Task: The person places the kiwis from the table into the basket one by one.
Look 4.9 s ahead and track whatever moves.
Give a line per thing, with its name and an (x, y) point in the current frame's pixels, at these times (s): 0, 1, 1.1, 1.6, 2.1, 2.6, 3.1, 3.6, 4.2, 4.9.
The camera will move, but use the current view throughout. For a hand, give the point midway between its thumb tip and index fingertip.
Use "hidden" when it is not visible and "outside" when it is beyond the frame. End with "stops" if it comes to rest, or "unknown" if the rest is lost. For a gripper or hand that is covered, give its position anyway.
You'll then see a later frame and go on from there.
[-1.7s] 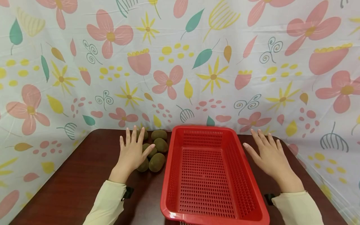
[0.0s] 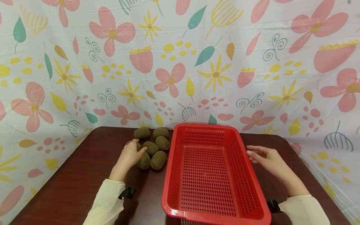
brown kiwi: (144, 161) (144, 160) (145, 160) (145, 160) (144, 159) (145, 154) (147, 148) (154, 135) (168, 120) (192, 116)
left hand: (147, 144) (148, 159) (149, 159) (150, 159) (148, 158) (150, 150) (151, 143) (158, 130) (173, 116) (198, 117)

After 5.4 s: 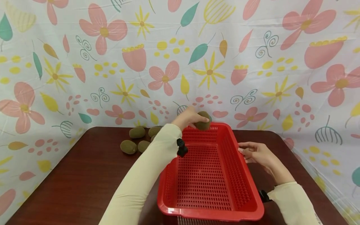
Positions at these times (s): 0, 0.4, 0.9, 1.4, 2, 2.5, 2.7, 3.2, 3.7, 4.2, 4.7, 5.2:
brown kiwi: (203, 121) (210, 129) (211, 140) (212, 148) stops
left hand: (209, 117) (217, 126) (218, 136) (220, 145) (220, 146) (218, 143) (217, 142) (208, 132) (182, 121) (153, 119) (133, 132) (128, 141)

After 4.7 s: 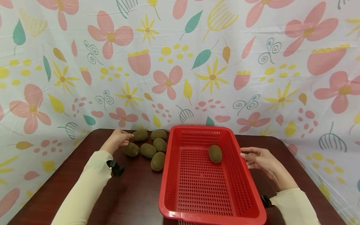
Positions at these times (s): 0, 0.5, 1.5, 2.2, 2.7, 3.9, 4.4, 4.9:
brown kiwi: (131, 149) (131, 149) (132, 149) (131, 146) (136, 139) (174, 122) (188, 123) (199, 129)
left hand: (136, 134) (131, 143) (135, 144) (135, 142) (137, 135) (181, 119) (193, 119) (205, 125)

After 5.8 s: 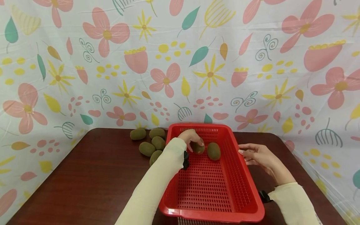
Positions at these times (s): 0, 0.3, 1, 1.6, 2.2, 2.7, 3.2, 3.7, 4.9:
left hand: (206, 141) (207, 147) (204, 145) (199, 136) (188, 125) (165, 125) (154, 135) (152, 142) (153, 142)

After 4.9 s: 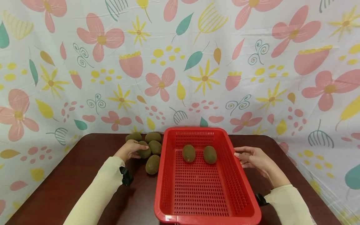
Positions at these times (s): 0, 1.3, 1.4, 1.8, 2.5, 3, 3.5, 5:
brown kiwi: (143, 149) (166, 123) (172, 122) (197, 125) (213, 150) (215, 163) (214, 171) (211, 169)
left hand: (149, 146) (171, 119) (178, 119) (201, 121) (221, 147) (223, 161) (223, 163) (210, 146)

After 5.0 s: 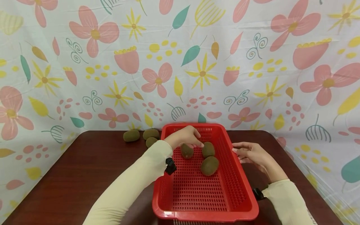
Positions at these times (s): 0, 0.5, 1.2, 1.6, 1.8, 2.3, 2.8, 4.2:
brown kiwi: (151, 161) (151, 161) (151, 161) (151, 161) (151, 161) (151, 161) (151, 161) (155, 138)
left hand: (208, 142) (190, 127) (163, 136) (158, 146) (158, 150) (158, 157) (158, 158) (160, 132)

